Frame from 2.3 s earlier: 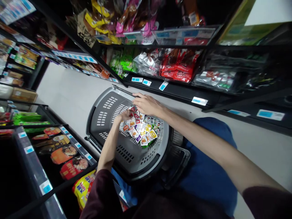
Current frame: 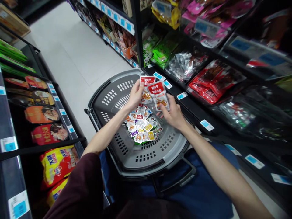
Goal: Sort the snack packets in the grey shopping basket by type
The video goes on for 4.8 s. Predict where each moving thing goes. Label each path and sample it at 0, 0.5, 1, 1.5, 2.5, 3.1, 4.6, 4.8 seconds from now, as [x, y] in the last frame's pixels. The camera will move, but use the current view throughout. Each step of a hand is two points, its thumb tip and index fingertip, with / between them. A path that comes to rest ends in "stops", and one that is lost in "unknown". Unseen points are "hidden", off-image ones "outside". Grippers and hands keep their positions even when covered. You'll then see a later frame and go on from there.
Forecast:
red and white snack packet: [146, 89] [145, 89] [145, 88] [144, 87] [143, 91] [135, 87] stops
red and white snack packet: [159, 97] [160, 95] [159, 95] [144, 117] [146, 118] [144, 118] [144, 118] [143, 116]
left hand: [144, 81]/[148, 81] [142, 80]/[146, 81] [142, 80]/[146, 81] [140, 79]/[144, 81] [141, 80]/[141, 77] [132, 76]/[144, 81] [125, 74]/[141, 75] [125, 75]/[141, 74]
right hand: [160, 105]/[161, 93] [160, 104]/[163, 91] [159, 104]/[161, 93] [154, 118]/[153, 118] [154, 118]/[154, 118] [154, 118]/[154, 119] [153, 118]/[154, 119] [152, 117]/[153, 118]

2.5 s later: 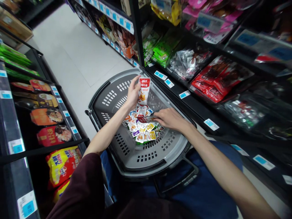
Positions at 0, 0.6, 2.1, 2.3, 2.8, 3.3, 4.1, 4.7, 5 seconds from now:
red and white snack packet: [144, 91] [135, 87] [135, 85] [135, 85] [138, 86] [140, 85] [149, 88] [142, 88] [143, 88]
red and white snack packet: [147, 119] [146, 118] [145, 118] [144, 116] [164, 95] [164, 97] [171, 92] stops
left hand: [141, 80]/[142, 77] [132, 77]/[144, 81] [125, 75]/[141, 75] [125, 75]/[141, 74] [136, 76]/[144, 76] [138, 74]/[148, 78] [150, 90]/[153, 82] [141, 77]/[152, 76] [139, 76]/[151, 79]
right hand: [155, 119]/[156, 119] [155, 119]/[155, 119] [155, 118]/[156, 119] [154, 117]/[154, 118] [157, 104]/[158, 101] [167, 91]/[156, 100] [185, 80]/[162, 91] stops

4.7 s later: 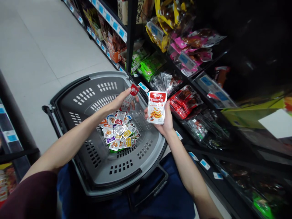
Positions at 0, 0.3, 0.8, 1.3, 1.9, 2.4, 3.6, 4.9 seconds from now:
red and white snack packet: [130, 97] [130, 97] [131, 100] [131, 102] [130, 104] [128, 103] [128, 101] [141, 103]
red and white snack packet: [156, 108] [157, 107] [154, 107] [150, 109] [141, 106] [142, 104] [138, 106] [144, 104]
left hand: [131, 87]/[140, 89] [129, 85]/[139, 91] [127, 87]/[143, 100] [130, 88]/[143, 95] [135, 102]/[141, 106] [129, 92]/[140, 99] [122, 86]/[140, 95] [139, 101]/[140, 93]
right hand: [169, 100]/[149, 105] [170, 100]/[150, 104] [164, 100]/[147, 104] [155, 106]/[149, 104] [146, 112]/[150, 110] [148, 112]/[153, 109] [145, 115]/[146, 105] [142, 112]/[145, 101]

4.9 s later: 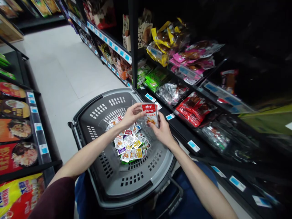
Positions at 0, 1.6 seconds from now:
left hand: [146, 113]/[146, 105] [145, 117]/[145, 116]
right hand: [149, 123]/[152, 112] [148, 116]/[154, 113]

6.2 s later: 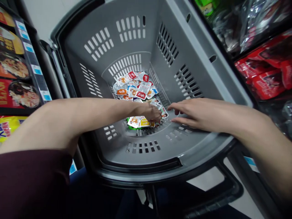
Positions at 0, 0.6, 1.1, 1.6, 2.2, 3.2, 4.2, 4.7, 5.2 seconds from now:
yellow and white snack packet: [144, 116] [153, 103] [214, 57] [199, 37] [227, 42] [240, 6] [245, 20] [236, 24] [229, 15]
yellow and white snack packet: [142, 122] [156, 109] [200, 68] [230, 68] outside outside outside hidden outside
left hand: [149, 119]/[151, 121] [163, 104]/[168, 107] [205, 39]/[189, 68] outside unknown

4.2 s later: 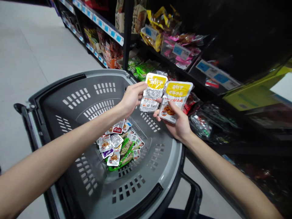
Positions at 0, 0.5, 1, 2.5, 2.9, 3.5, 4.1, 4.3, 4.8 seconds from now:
yellow and white snack packet: [174, 102] [180, 100] [178, 101] [167, 100] [167, 101] [168, 100] [176, 97] stops
left hand: [150, 85]/[154, 85] [147, 84]/[151, 83] [144, 80]/[146, 83] [146, 86]/[150, 88] [147, 86]/[150, 88] [147, 86]/[150, 88] [145, 83]/[149, 84] stops
right hand: [171, 100]/[156, 101] [198, 97]/[160, 96] [203, 95]/[159, 102] [166, 106]/[169, 104] [166, 107]/[169, 104] [167, 106]/[170, 103] [176, 102]/[177, 100] [174, 103]/[176, 101] [173, 104]/[178, 102]

